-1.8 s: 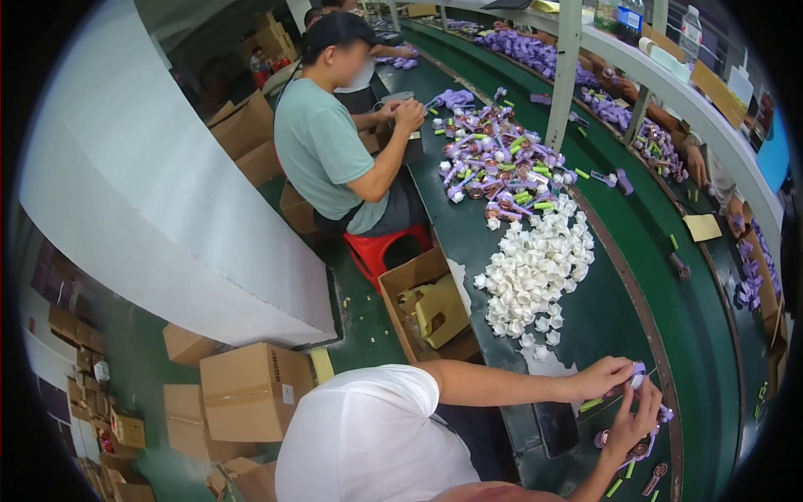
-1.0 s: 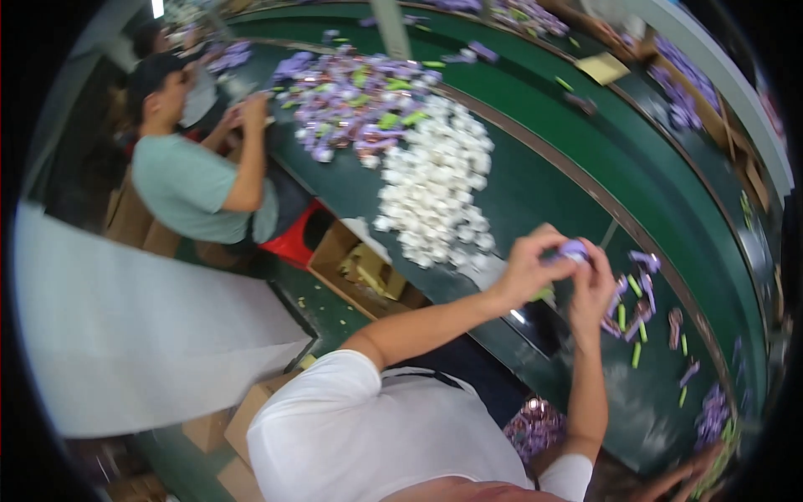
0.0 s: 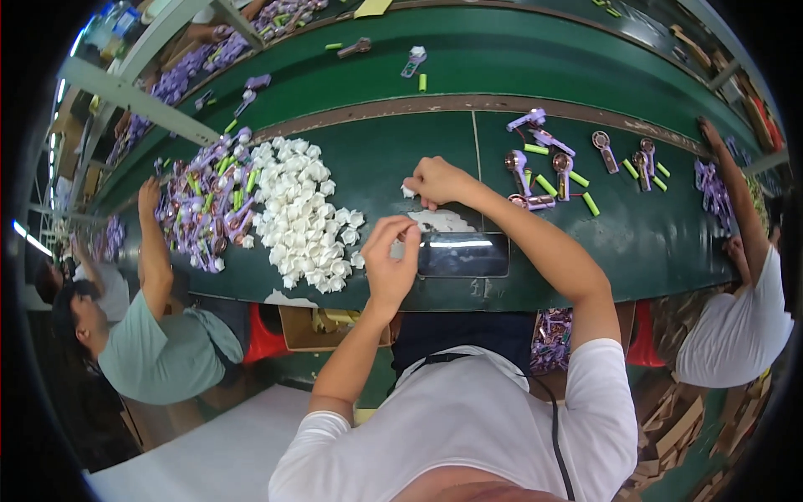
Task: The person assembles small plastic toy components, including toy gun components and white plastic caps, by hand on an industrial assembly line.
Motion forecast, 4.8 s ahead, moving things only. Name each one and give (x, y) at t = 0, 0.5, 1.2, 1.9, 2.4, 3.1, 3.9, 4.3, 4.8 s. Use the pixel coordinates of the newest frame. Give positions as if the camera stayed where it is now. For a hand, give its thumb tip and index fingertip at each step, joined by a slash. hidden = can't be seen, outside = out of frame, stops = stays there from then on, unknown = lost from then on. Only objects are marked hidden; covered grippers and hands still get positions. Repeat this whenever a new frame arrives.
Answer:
purple toy body with green battery: (532, 201) (516, 212) (415, 157) (410, 159) (424, 164) (439, 168) (443, 175) (429, 172) (427, 181)
white plastic cap: (409, 190) (424, 163) (431, 155) (436, 163) (441, 171) (453, 176) (459, 179) (443, 179) (441, 191)
left hand: (420, 231)/(420, 227) (514, 217)/(514, 195) (392, 139)/(411, 150) (427, 173)/(416, 140) (428, 182)/(419, 141) (459, 185)/(439, 157) (479, 190)/(459, 160) (471, 189)/(444, 157) (468, 204)/(438, 169)
right hand: (402, 188)/(418, 195) (420, 174)/(421, 162) (430, 172)/(431, 146) (434, 179)/(439, 151) (434, 188)/(446, 159) (462, 189)/(456, 162) (476, 187)/(473, 164) (470, 184)/(458, 167) (469, 200)/(466, 144)

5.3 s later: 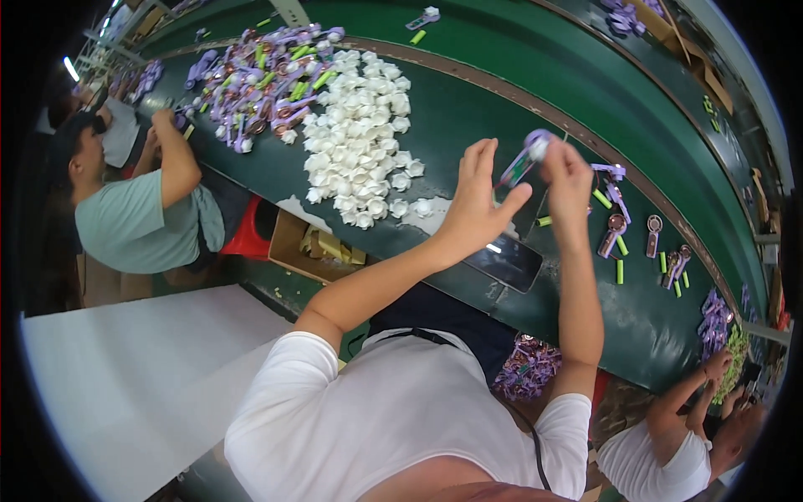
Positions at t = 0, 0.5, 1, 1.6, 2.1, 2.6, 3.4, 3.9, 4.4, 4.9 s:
purple toy body with green battery: (528, 154) (513, 2) stops
purple toy body with green battery: (575, 203) (575, 203) (575, 203) (577, 155) (550, 143) (558, 158) (537, 141) (594, 85) stops
purple toy body with green battery: (610, 171) (610, 171) (610, 171) (610, 171) (610, 171) (610, 171) (610, 171) (610, 171) (610, 171) (604, 150)
white plastic cap: (538, 148) (521, 4) stops
white plastic cap: hidden hidden hidden hidden (628, 186) (578, 174) (550, 135) (598, 90) stops
left hand: (525, 194)/(505, 155) (486, 270)/(490, 259) (522, 162)/(521, 156) (567, 166)/(577, 153) (540, 158)/(544, 123) (559, 175)/(559, 149) (510, 173)/(493, 146) (502, 282)/(508, 269) (589, 155)/(584, 141) (601, 149)/(592, 142)
right hand: (555, 145)/(542, 142) (423, 182)/(413, 163) (471, 196)/(492, 195) (466, 190)/(468, 173) (552, 165)/(569, 148) (553, 185)/(567, 162) (559, 136)/(552, 133) (411, 168)/(404, 151) (478, 175)/(492, 170) (478, 193)/(479, 169)

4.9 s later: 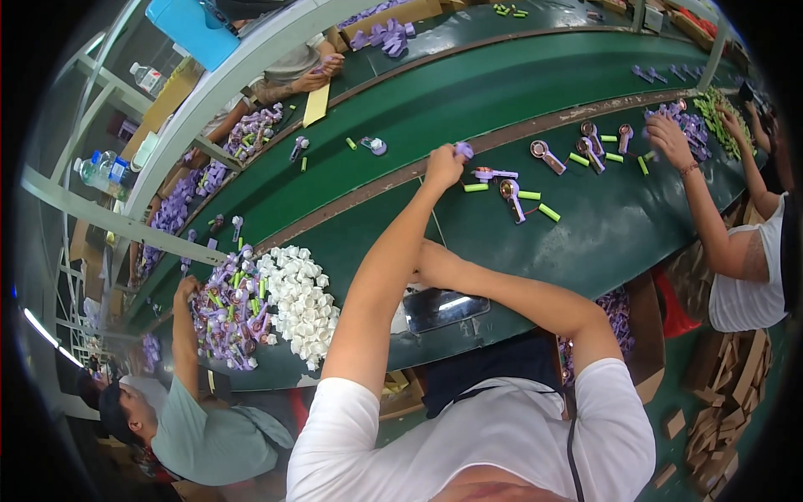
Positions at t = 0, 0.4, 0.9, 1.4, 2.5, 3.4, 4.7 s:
purple toy body with green battery: (463, 151) (395, 161) (391, 186) (382, 217) (373, 167) (340, 163) (340, 163)
purple toy body with green battery: (494, 174) (494, 174) (494, 174) (494, 174) (494, 174) (494, 174) (430, 236)
white plastic cap: hidden hidden (408, 205) (395, 216) (382, 161) (345, 165) (345, 165)
white plastic cap: hidden hidden hidden hidden hidden (466, 268) (469, 234)
left hand: (461, 152)/(454, 154) (392, 156)/(400, 155) (405, 198)/(401, 183) (413, 224)/(402, 202) (421, 284)/(391, 265) (471, 198)/(463, 167) (443, 236)/(436, 224)
right hand: (409, 275)/(393, 260) (430, 279)/(418, 272) (423, 217)/(415, 195) (420, 221)/(407, 199) (402, 179)/(403, 168) (467, 282)/(454, 265) (472, 247)/(471, 225)

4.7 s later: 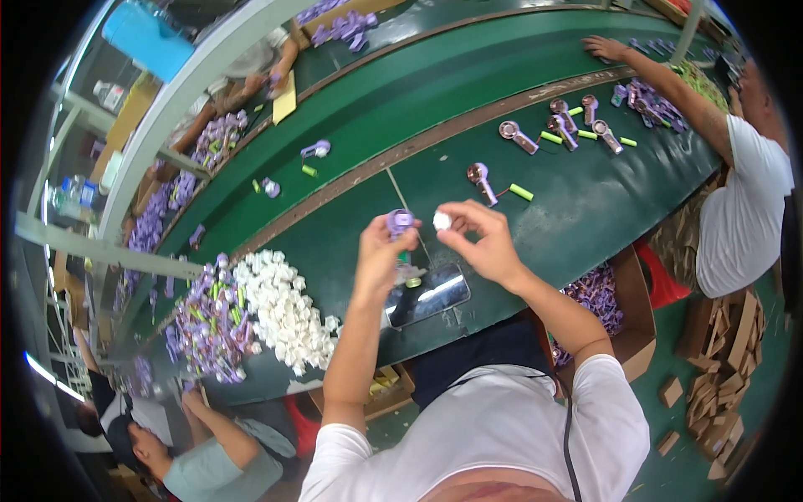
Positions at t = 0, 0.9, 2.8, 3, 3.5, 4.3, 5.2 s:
purple toy body with green battery: (400, 227) (421, 241) (226, 220) stops
purple toy body with green battery: (482, 181) (482, 181) (436, 194) (382, 234) (397, 339) (355, 341) (331, 269)
purple toy body with green battery: hidden hidden (470, 163) (435, 187) (421, 201) stops
bunch of purple toy bodies: (563, 129) (563, 129) (500, 162) (460, 182) (454, 191) stops
white plastic cap: (442, 221) (448, 238) (314, 144) stops
left hand: (414, 227)/(405, 215) (444, 249)/(435, 224) (432, 184)/(426, 174) (368, 227)/(376, 210) (417, 337)/(416, 310) (346, 320)/(374, 305) (348, 263)/(354, 254)
right hand: (444, 236)/(441, 214) (441, 255)/(439, 241) (486, 156)/(486, 137) (452, 175)/(453, 149) (365, 297)/(346, 289) (363, 267)/(358, 248) (368, 273)/(360, 258)

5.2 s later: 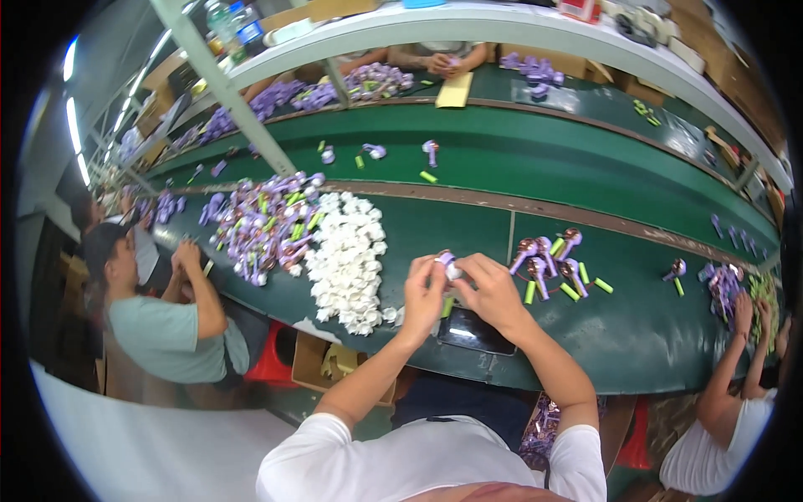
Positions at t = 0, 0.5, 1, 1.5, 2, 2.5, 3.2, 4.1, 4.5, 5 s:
purple toy body with green battery: (444, 262) (439, 268) (497, 187) (501, 155) (501, 155) (501, 155) (501, 155) hidden hidden hidden
purple toy body with green battery: (523, 254) (523, 254) (523, 254) (523, 254) (523, 254) (523, 254) (494, 224) (461, 287) (455, 289) (481, 220)
white plastic cap: (453, 270) (443, 276) (505, 181) (509, 156) (509, 156) (509, 156) (509, 156) hidden hidden hidden
white plastic cap: (390, 315) (390, 315) (390, 315) (388, 318) (412, 301) (540, 242) (580, 301) (461, 293) (448, 302) (488, 220)
left hand: (441, 265)/(447, 261) (448, 276)/(446, 264) (445, 288)/(436, 270) (380, 327)/(374, 319) (402, 323)/(401, 318) (507, 260)/(498, 248) (491, 216)/(496, 205) (482, 294)/(478, 274) (479, 297)/(476, 278) (460, 278)/(446, 260)
right hand: (453, 284)/(456, 269) (450, 281)/(446, 255) (510, 197)/(514, 193) (396, 323)/(396, 309) (419, 307)/(419, 290) (536, 248)/(542, 234) (555, 296)/(565, 282) (483, 299)/(489, 282) (482, 291)/(480, 265) (511, 221)/(509, 219)

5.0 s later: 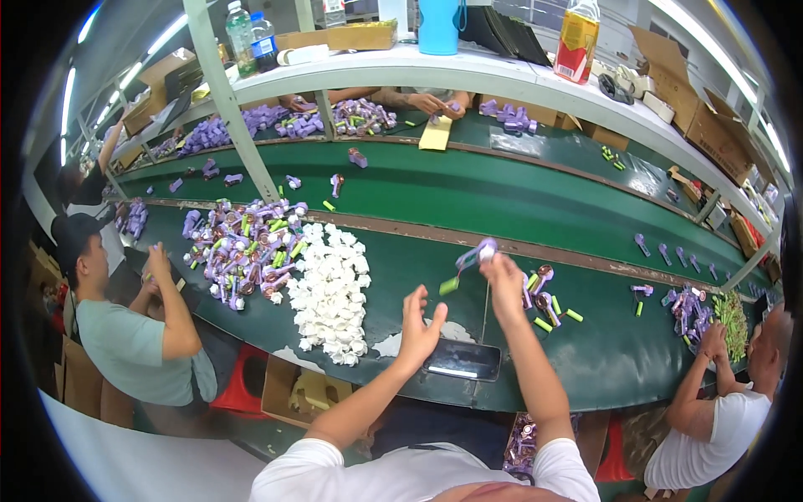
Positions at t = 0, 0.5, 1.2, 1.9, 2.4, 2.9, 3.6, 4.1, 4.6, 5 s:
purple toy body with green battery: (478, 254) (457, 200) stops
purple toy body with green battery: (513, 313) (513, 313) (513, 313) (513, 313) (513, 313) (509, 293) (497, 293) (498, 293) (488, 297) (481, 301)
white plastic cap: (487, 252) (456, 204) stops
white plastic cap: hidden hidden (381, 286) (432, 295) (563, 277) (551, 276) (517, 292) (509, 298) (499, 301) (493, 308)
left hand: (444, 309)/(429, 293) (390, 342)/(367, 316) (378, 347)/(338, 322) (409, 339)/(399, 323) (526, 302)/(516, 276) (514, 291)/(507, 275) (500, 307)/(503, 292) (495, 309)/(496, 296) (496, 306)/(489, 291) (489, 313)/(484, 298)
right hand: (490, 258)/(486, 256) (390, 294)/(381, 269) (382, 287)/(389, 290) (431, 300)/(434, 287) (560, 278)/(566, 275) (547, 281)/(553, 271) (514, 302)/(519, 288) (508, 305)/(513, 292) (505, 305)/(507, 283) (497, 308)/(490, 294)

